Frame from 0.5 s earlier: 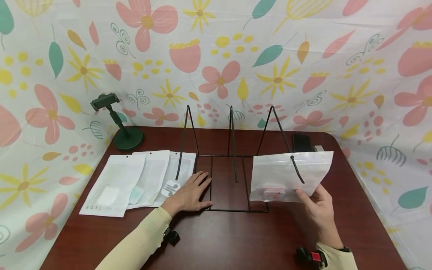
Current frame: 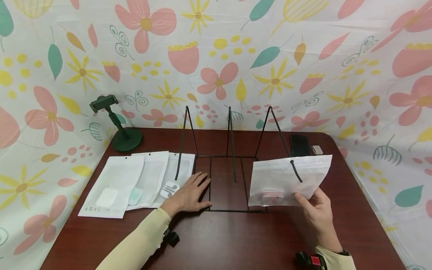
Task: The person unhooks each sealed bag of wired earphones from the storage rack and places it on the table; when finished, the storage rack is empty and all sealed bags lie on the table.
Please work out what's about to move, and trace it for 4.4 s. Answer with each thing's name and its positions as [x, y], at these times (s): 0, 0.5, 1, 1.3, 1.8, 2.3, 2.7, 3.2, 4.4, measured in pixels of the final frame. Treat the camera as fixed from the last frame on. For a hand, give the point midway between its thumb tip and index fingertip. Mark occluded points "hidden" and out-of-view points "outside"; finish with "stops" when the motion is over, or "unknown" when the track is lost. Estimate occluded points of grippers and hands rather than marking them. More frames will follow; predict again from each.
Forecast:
white sealed bag with pink earphones: [287, 181] [288, 189] [288, 190] [290, 193] [294, 198] [298, 203] [306, 206] [314, 205] [307, 193]
right hand: [303, 189] [304, 195] [304, 196] [306, 197] [310, 203] [312, 206] [322, 210] [332, 210] [327, 202]

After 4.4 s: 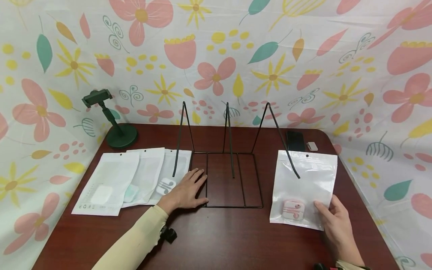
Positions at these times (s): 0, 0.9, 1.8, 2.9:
white sealed bag with pink earphones: [303, 189] [291, 191] [288, 193] [288, 193]

